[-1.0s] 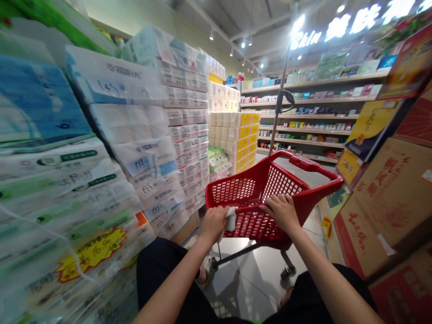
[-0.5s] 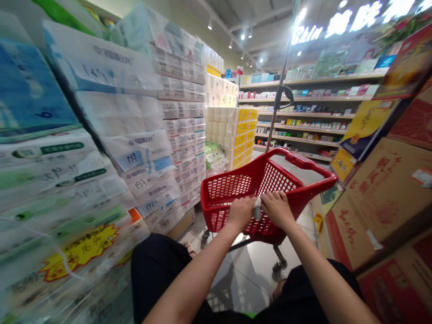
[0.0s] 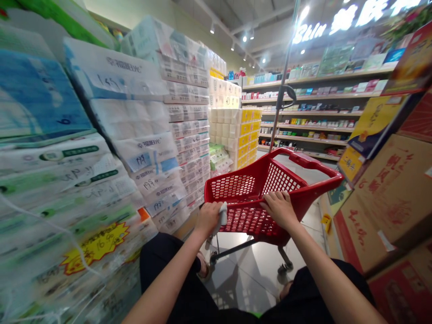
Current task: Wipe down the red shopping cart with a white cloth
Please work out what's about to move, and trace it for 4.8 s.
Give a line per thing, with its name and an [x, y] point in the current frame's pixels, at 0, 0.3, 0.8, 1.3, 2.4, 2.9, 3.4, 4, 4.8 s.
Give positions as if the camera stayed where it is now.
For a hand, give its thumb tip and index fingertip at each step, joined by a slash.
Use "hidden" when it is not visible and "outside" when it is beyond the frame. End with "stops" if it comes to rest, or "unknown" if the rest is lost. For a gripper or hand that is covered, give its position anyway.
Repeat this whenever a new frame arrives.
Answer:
white cloth: [222, 214] [252, 208] [239, 213] [232, 213] [261, 212] [275, 211] [244, 222] [247, 227] [247, 225]
left hand: [220, 212]/[223, 206] [249, 205]/[252, 200] [234, 211]/[239, 203] [235, 206]/[230, 204] [237, 217]/[228, 215] [240, 216]/[232, 215] [239, 223]/[239, 210] [245, 220]/[245, 210] [238, 223]/[236, 215]
right hand: [263, 203]/[265, 202] [262, 202]/[263, 200] [264, 203]/[263, 201] [260, 202]/[262, 203] [266, 207]/[264, 201] [272, 204]/[272, 200] [243, 217]/[245, 213] [248, 217]/[251, 219] [243, 220]/[247, 222]

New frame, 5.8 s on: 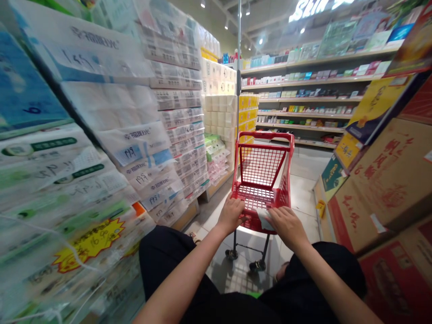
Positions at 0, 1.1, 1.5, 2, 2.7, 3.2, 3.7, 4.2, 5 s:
white cloth: [266, 220] [262, 221] [244, 222] [232, 197] [239, 213] [232, 214] [240, 214] [259, 225] [243, 214]
left hand: [249, 218]/[246, 209] [273, 222]/[272, 217] [247, 222]/[251, 218] [234, 191]/[240, 192] [250, 232]/[252, 214] [228, 213]/[235, 207] [250, 219]/[249, 213] [262, 222]/[261, 216] [256, 220]/[258, 212]
right hand: [266, 217]/[269, 217] [274, 204]/[270, 207] [274, 211]/[272, 213] [274, 216]/[273, 220] [263, 210]/[266, 216] [263, 212]/[264, 217] [261, 207]/[255, 195] [262, 207]/[257, 193] [258, 204]/[253, 192]

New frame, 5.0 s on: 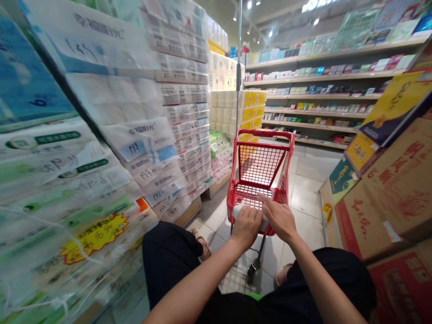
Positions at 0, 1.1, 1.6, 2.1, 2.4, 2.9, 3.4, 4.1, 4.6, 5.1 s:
white cloth: [248, 215] [256, 226] [278, 212] [277, 198] [273, 213] [252, 222] [258, 224] [236, 213] [234, 199] [239, 215]
left hand: [261, 222]/[263, 214] [248, 226]/[242, 217] [246, 221]/[239, 217] [241, 217]/[237, 216] [244, 218]/[240, 215] [247, 218]/[248, 210] [250, 219]/[252, 212] [249, 221]/[253, 215] [242, 215]/[244, 211] [258, 226]/[264, 217]
right hand: [264, 206]/[259, 193] [256, 221]/[263, 220] [289, 206]/[280, 199] [284, 198]/[275, 191] [282, 224]/[273, 211] [254, 223]/[247, 210] [273, 204]/[268, 196] [267, 213]/[268, 215] [265, 213]/[267, 218] [268, 216]/[268, 220]

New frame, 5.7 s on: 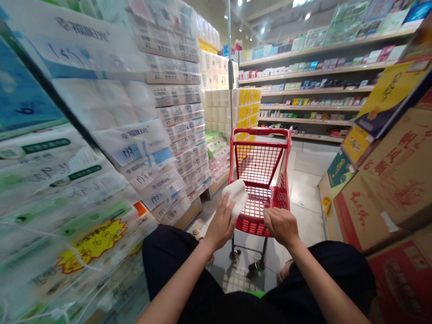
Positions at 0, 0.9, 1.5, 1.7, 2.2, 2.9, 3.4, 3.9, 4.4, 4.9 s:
red shopping cart: [259, 184] [261, 183] [268, 187] [267, 186] [266, 187] [254, 182] [249, 185] stops
white cloth: [235, 197] [236, 194] [255, 215] [250, 210] [240, 180] [250, 205] [232, 192] [214, 172] [243, 202] [268, 231]
left hand: [235, 217]/[236, 201] [245, 208]/[250, 204] [262, 230]/[266, 222] [250, 216]/[257, 213] [243, 185]/[247, 185] [271, 223]/[269, 218] [237, 188]/[238, 187] [219, 169]/[220, 165] [251, 199]/[251, 198] [257, 205]/[265, 195]
right hand: [266, 215]/[264, 216] [274, 209]/[277, 213] [265, 217]/[265, 202] [260, 220]/[262, 205] [257, 222]/[263, 226] [274, 216]/[272, 219] [269, 218]/[274, 221] [270, 218]/[274, 223] [269, 217]/[270, 216] [271, 220]/[271, 200]

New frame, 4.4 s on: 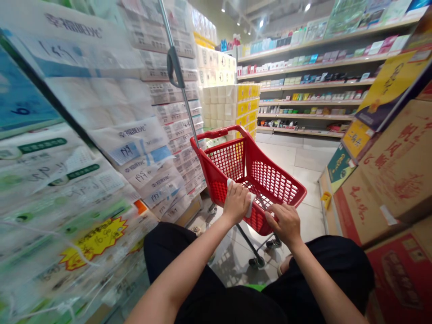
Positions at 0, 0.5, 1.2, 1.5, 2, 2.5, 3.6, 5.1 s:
white cloth: [242, 198] [266, 226] [259, 216] [255, 215] [287, 207] [261, 218] [263, 209] [271, 211]
left hand: [250, 196]/[249, 194] [255, 201]/[263, 191] [251, 193]/[250, 193] [249, 192]/[248, 193] [252, 200]/[246, 197] [258, 208]/[248, 194] [263, 196]/[262, 191] [262, 199]/[264, 187]
right hand: [268, 213]/[268, 211] [269, 216]/[269, 195] [262, 210]/[267, 211] [257, 210]/[259, 205] [296, 205]/[293, 199] [263, 215]/[266, 213] [265, 204]/[269, 205] [273, 207]/[276, 207]

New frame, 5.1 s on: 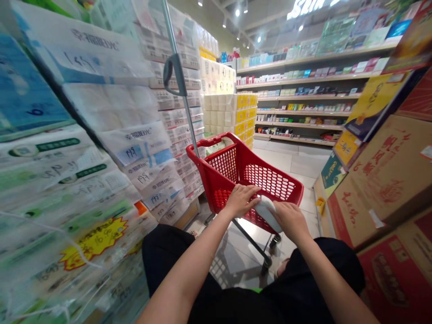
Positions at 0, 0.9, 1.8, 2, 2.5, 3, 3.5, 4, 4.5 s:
white cloth: [268, 212] [259, 205] [269, 211] [262, 207] [257, 206] [255, 203] [242, 196] [220, 181] [241, 190]
left hand: [260, 200]/[262, 189] [260, 199]/[263, 188] [259, 198]/[259, 188] [259, 198]/[260, 187] [257, 196]/[255, 196] [252, 192]/[250, 192] [238, 185]/[239, 184] [236, 186]/[238, 182] [258, 199]/[262, 191]
right hand: [270, 209]/[273, 209] [258, 199]/[257, 196] [274, 210]/[277, 209] [264, 203]/[266, 203] [258, 202]/[260, 199] [264, 202]/[262, 197] [270, 202]/[270, 193] [269, 202]/[268, 198] [270, 202]/[269, 198]

